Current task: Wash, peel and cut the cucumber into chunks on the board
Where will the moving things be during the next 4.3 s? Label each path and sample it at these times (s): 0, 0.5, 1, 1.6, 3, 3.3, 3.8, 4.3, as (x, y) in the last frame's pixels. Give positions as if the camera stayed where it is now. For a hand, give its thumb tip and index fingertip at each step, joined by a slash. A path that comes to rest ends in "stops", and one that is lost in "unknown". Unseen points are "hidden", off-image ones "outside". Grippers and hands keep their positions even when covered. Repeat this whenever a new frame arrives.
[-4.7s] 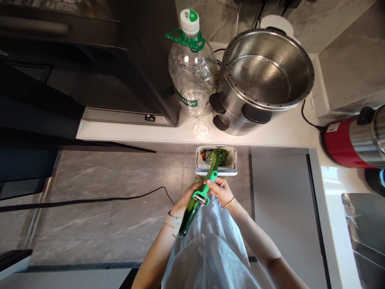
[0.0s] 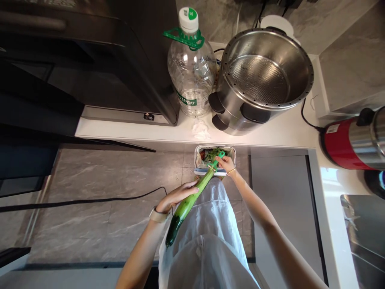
long green cucumber: (189, 201) (189, 193) (191, 193) (194, 194) (187, 194) (188, 188) (194, 187) (201, 187)
green vegetable peeler: (217, 161) (231, 157) (203, 192) (220, 162) (226, 150) (231, 157) (205, 187) (214, 172)
left hand: (201, 191)/(206, 185) (194, 183)/(200, 192) unknown
right hand: (215, 157)/(219, 164) (234, 153)/(232, 160) (206, 183)/(201, 189) (223, 155)/(222, 162) (223, 149)/(228, 156) (230, 155)/(231, 162) (209, 178)/(203, 183) (218, 164)/(215, 170)

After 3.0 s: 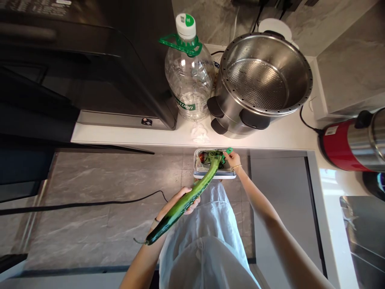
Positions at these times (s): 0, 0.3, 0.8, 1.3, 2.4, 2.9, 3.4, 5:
long green cucumber: (186, 201) (187, 194) (194, 194) (200, 193) (191, 197) (194, 202) (196, 210) hidden
green vegetable peeler: (226, 153) (230, 160) (204, 194) (214, 177) (229, 161) (221, 170) (242, 191) (221, 200)
left hand: (194, 190)/(197, 200) (193, 185)/(195, 192) unknown
right hand: (223, 152)/(228, 159) (229, 158)/(230, 165) (209, 185)/(203, 190) (218, 170)/(214, 175) (227, 160)/(227, 160) (228, 164)/(219, 169) (248, 180)/(236, 189) (228, 187)/(220, 191)

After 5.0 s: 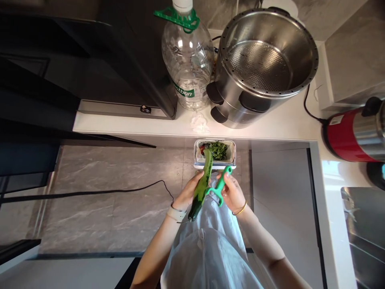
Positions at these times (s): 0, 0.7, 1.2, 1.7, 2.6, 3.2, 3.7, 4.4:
long green cucumber: hidden (200, 183) (192, 183) (199, 180) (195, 183) (189, 185) (186, 187) (182, 190)
green vegetable peeler: (220, 185) (219, 164) (224, 150) (214, 170) (228, 152) (225, 157) (228, 156) (229, 155)
right hand: (227, 172)/(219, 177) (223, 158)/(219, 161) (223, 150)/(222, 148) (218, 160)/(212, 166) (233, 148)/(228, 151) (228, 150)/(226, 154) (234, 147)/(229, 152) (233, 146)/(230, 151)

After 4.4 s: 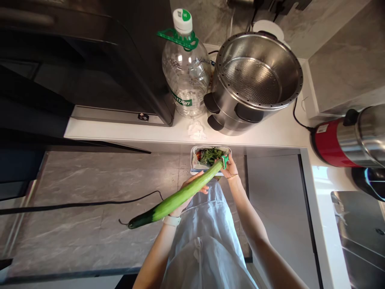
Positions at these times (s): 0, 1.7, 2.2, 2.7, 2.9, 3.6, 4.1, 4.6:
long green cucumber: (178, 198) (162, 198) (163, 197) (163, 196) (163, 195) (158, 200) (190, 207) (335, 216)
green vegetable peeler: (225, 161) (214, 160) (217, 158) (219, 156) (213, 160) (218, 160) (239, 165) (364, 200)
left hand: (198, 185)/(203, 173) (195, 175)/(192, 173) unknown
right hand: (228, 153)/(226, 157) (220, 154)/(216, 158) (221, 152)/(219, 158) (224, 151)/(222, 158) (220, 153)/(215, 157) (218, 160)/(218, 159) (243, 162)/(239, 164) (381, 194)/(366, 190)

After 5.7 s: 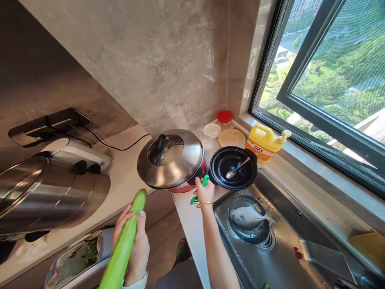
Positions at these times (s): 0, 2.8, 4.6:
green vegetable peeler: (201, 188) (190, 179) (176, 192)
right hand: (196, 177)/(199, 184) (185, 172)/(193, 171) (168, 188)/(184, 182)

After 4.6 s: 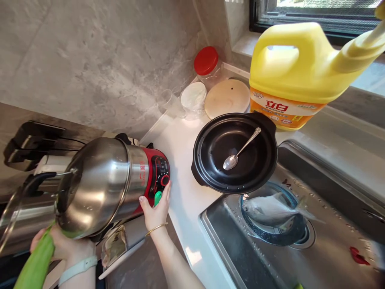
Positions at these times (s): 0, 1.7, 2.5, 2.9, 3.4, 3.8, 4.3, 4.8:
long green cucumber: hidden (54, 234) (28, 257) outside outside outside outside hidden
green vegetable peeler: (158, 198) (58, 133) (60, 139) outside (129, 261) (145, 250) (165, 235) (109, 240)
right hand: (143, 198)/(169, 181) (53, 138)/(55, 136) (58, 147)/(65, 144) outside (120, 265)/(131, 231) unknown

